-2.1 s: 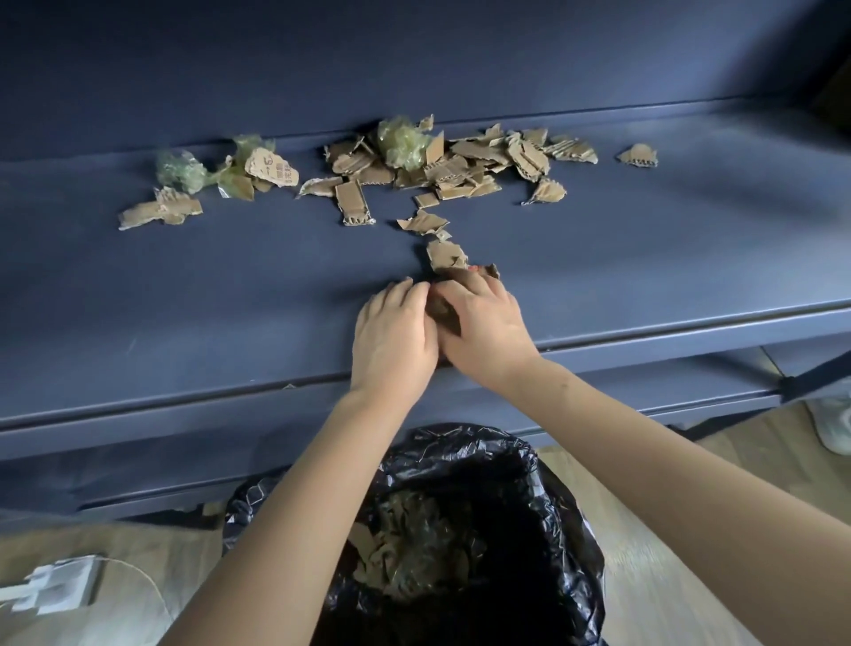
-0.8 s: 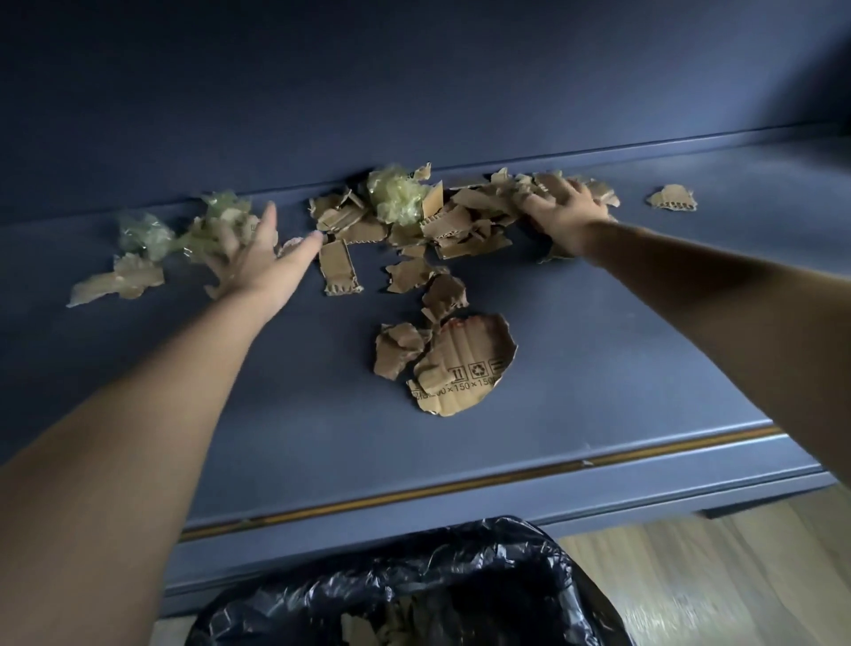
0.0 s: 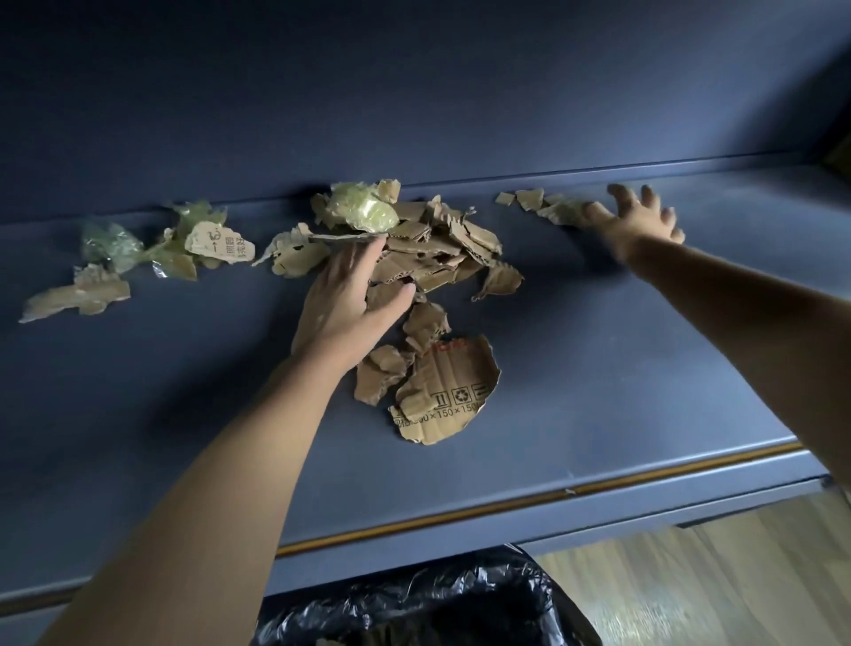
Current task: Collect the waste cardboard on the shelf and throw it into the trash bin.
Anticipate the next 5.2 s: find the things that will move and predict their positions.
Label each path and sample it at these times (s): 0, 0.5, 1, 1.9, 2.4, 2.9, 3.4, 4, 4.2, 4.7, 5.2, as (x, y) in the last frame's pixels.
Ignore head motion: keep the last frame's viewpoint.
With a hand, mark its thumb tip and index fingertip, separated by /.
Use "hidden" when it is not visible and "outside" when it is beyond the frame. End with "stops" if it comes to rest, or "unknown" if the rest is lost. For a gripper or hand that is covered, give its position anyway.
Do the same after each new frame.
bunch of torn cardboard scraps: (425, 260) (435, 262) (438, 259) (422, 286) (416, 318) (388, 312) (405, 299) (392, 303) (390, 311) (382, 319) (349, 354)
left hand: (411, 278)/(387, 222) (417, 291)/(397, 233) (425, 303)/(397, 242) (422, 298)/(393, 240) (478, 399)/(414, 269) (445, 383)/(366, 272) (443, 340)/(369, 249) (374, 315)/(364, 288) (363, 316)/(367, 292) (362, 307)/(366, 304) (317, 346)/(332, 339)
right hand: (589, 202)/(611, 185) (561, 206)/(586, 183) (523, 221)/(534, 190) (436, 239)/(436, 221) (401, 262)/(395, 229) (375, 260)/(373, 245) (401, 269)/(399, 290) (378, 295)/(368, 272) (367, 326)/(379, 272) (365, 334)/(374, 277) (318, 379)/(321, 298)

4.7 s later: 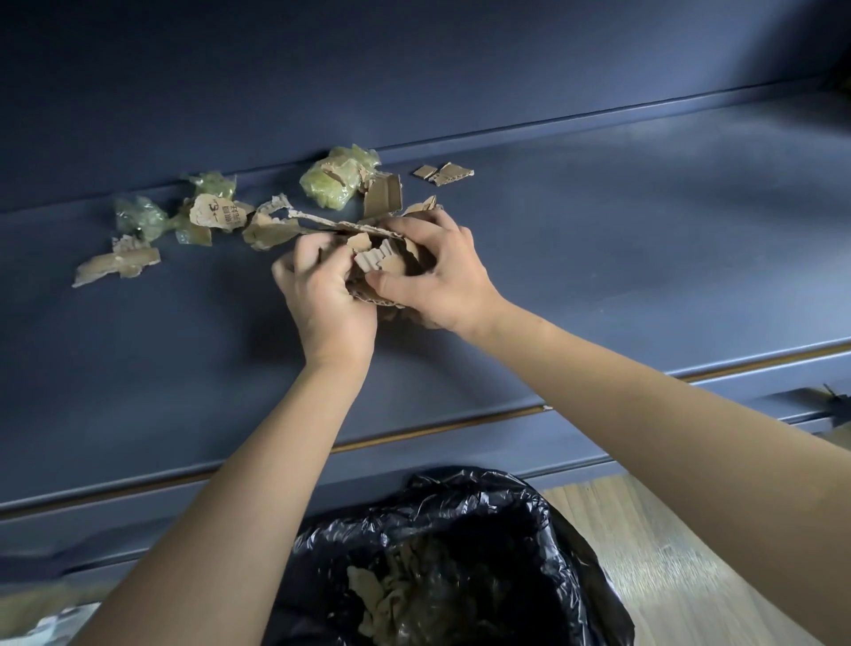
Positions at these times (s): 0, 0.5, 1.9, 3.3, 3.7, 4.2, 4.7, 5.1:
bunch of torn cardboard scraps: (376, 264) (344, 287) (399, 645) (378, 641) (378, 641) (378, 641) hidden hidden
crumpled yellowish tape with cardboard scraps: (338, 177) (338, 177) (338, 177) (338, 177) (338, 177) (338, 177) (338, 177) (306, 193)
left hand: (357, 253)/(363, 254) (315, 284)/(331, 281) (383, 641)/(391, 622) (350, 397)/(358, 354) (367, 366)/(366, 324) (376, 312)/(347, 261) (386, 330)/(364, 310) (359, 309)/(340, 272)
right hand: (359, 276)/(366, 226) (313, 304)/(314, 240) outside/(383, 616) (392, 346)/(382, 309) (404, 349)/(400, 301) (380, 287)/(382, 245) (361, 178)/(375, 132) (313, 208)/(312, 165)

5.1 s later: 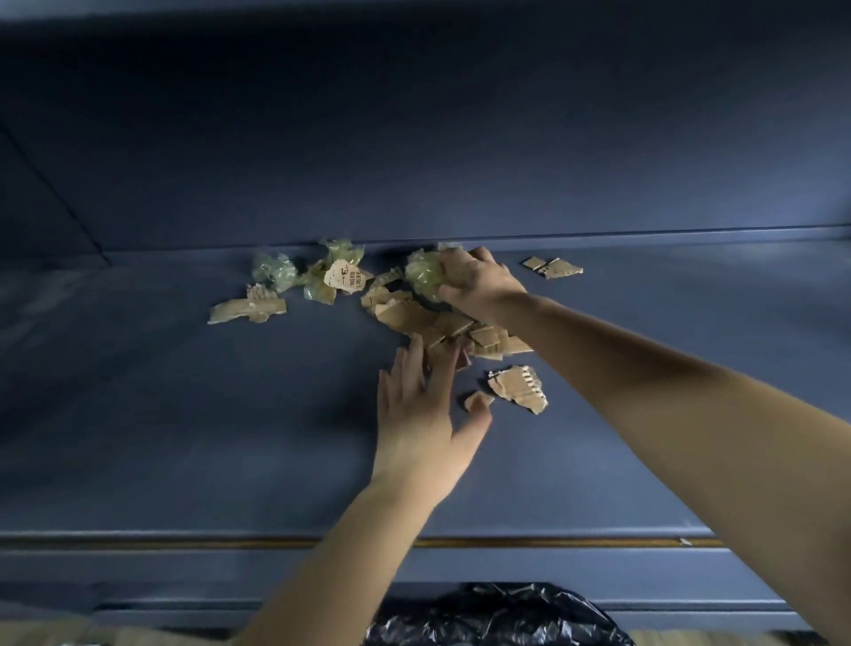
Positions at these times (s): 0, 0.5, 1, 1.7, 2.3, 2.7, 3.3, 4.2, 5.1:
crumpled yellowish tape with cardboard scraps: (429, 272) (410, 289) (409, 291) (424, 316) (455, 338) (458, 339) (463, 343) (451, 354) (462, 333)
left hand: (478, 392)/(456, 350) (308, 299)/(266, 267) (373, 273)/(341, 252) (399, 314)/(385, 312) (414, 331)/(397, 334) (417, 332)/(395, 332) (420, 332)/(399, 348) (423, 322)/(417, 294) (442, 294)/(454, 282)
right hand: (434, 285)/(436, 247) (415, 311)/(420, 277) (413, 314)/(419, 278) (435, 306)/(447, 291) (438, 246)/(450, 265) (393, 251)/(402, 255) (529, 247)/(536, 246) (425, 300)/(439, 276) (441, 283)/(431, 287)

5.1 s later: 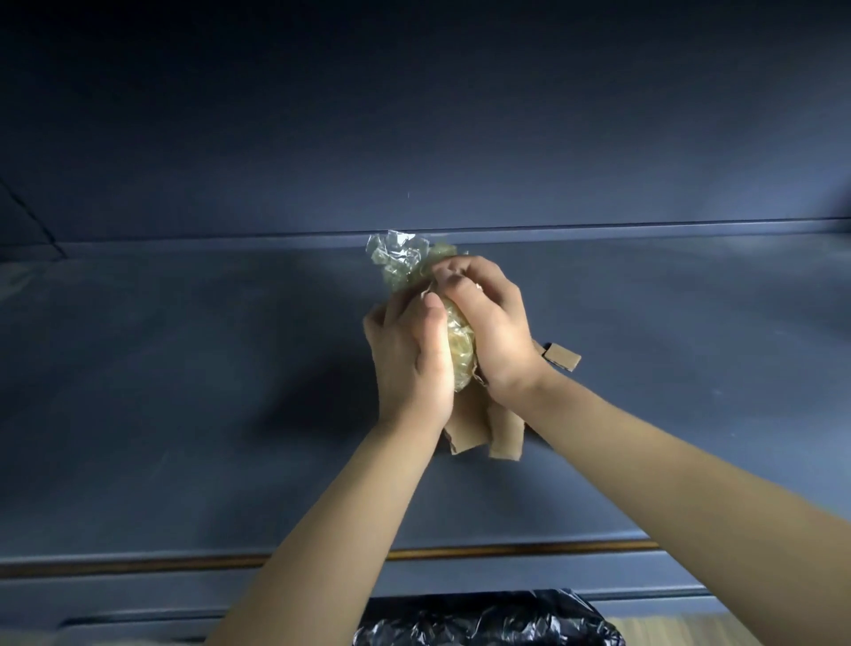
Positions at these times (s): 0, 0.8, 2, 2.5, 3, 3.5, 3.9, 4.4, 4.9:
crumpled yellowish tape with cardboard scraps: (452, 333) (458, 432) outside outside outside outside outside outside outside
left hand: (432, 293)/(443, 278) (413, 378)/(442, 331) outside outside outside outside outside (463, 521)/(433, 460) (524, 443)/(463, 367)
right hand: (430, 281)/(420, 285) (434, 351)/(427, 355) outside outside outside outside outside (520, 421)/(509, 376) (491, 365)/(488, 343)

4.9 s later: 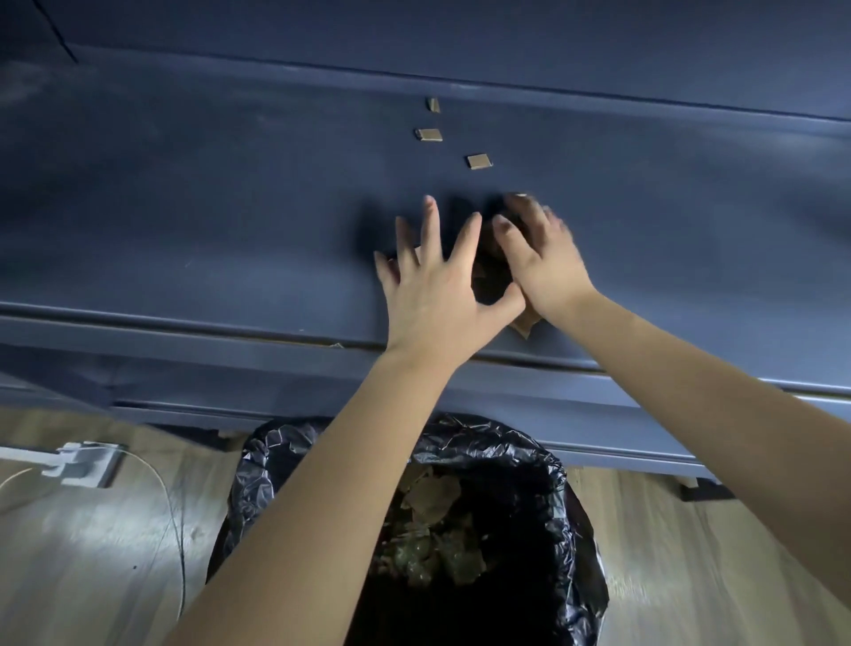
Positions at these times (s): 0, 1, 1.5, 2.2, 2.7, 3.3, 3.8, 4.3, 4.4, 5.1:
handful of small cardboard scraps: (503, 273) (484, 257) (483, 258) (494, 259) (498, 267) (497, 287) (488, 298) (484, 302) (486, 290) (474, 292)
left hand: (515, 284)/(471, 212) (494, 299)/(475, 289) (489, 302)/(476, 295) (487, 294)/(471, 279) (510, 289)/(445, 252) (494, 290)/(456, 283) (489, 293)/(448, 263) (460, 282)/(455, 284) (463, 282)/(459, 288) (460, 285)/(449, 274)
right hand: (497, 210)/(499, 196) (420, 138)/(426, 100) (413, 128)/(424, 101) (443, 188)/(431, 178) (454, 193)/(439, 187) (458, 180)/(449, 165) (466, 237)/(440, 243) (485, 237)/(464, 262) (480, 240)/(482, 280) (463, 213)/(493, 266)

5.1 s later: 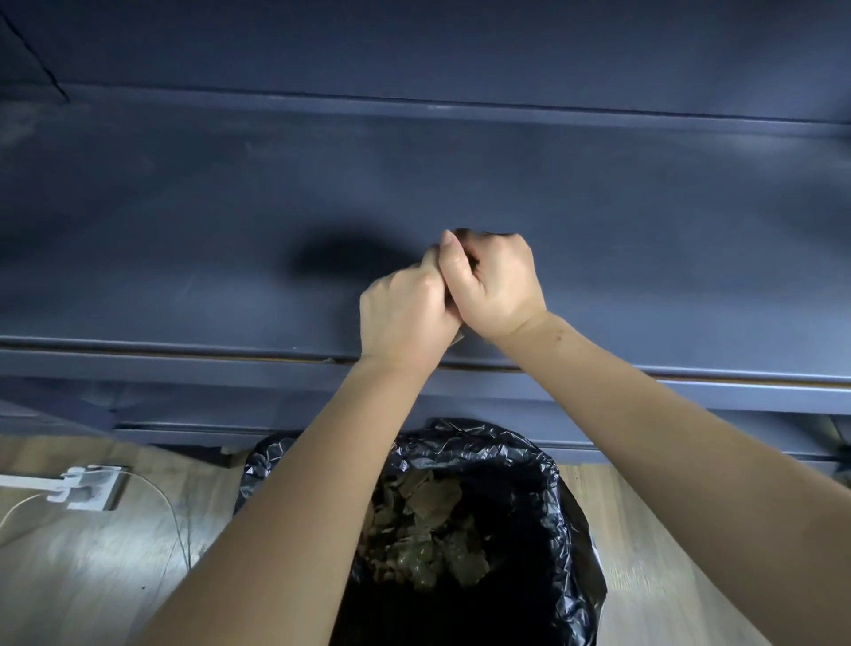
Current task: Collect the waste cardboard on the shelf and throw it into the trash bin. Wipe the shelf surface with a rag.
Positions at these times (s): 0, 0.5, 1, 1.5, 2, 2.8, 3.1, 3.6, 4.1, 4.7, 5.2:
handful of small cardboard scraps: (455, 304) (436, 465) (438, 565) (438, 596) hidden hidden hidden hidden hidden hidden hidden
small square cardboard piece: hidden (444, 335) (444, 335) (444, 335) (444, 335) (458, 351) (435, 428) hidden hidden hidden hidden
left hand: (442, 297)/(431, 287) (425, 423)/(423, 436) (431, 528)/(427, 525) (426, 551)/(422, 546) (420, 506)/(428, 501) (425, 383)/(432, 345) (405, 444)/(427, 414) (409, 590)/(424, 550) (391, 535)/(422, 499) unknown
right hand: (438, 233)/(469, 280) (428, 388)/(442, 430) (425, 492)/(427, 515) (417, 515)/(410, 501) (456, 386)/(437, 378) (450, 352)/(444, 340) (424, 430)/(427, 414) (413, 554)/(408, 549) (416, 508)/(413, 509) (609, 372)/(608, 431) unknown

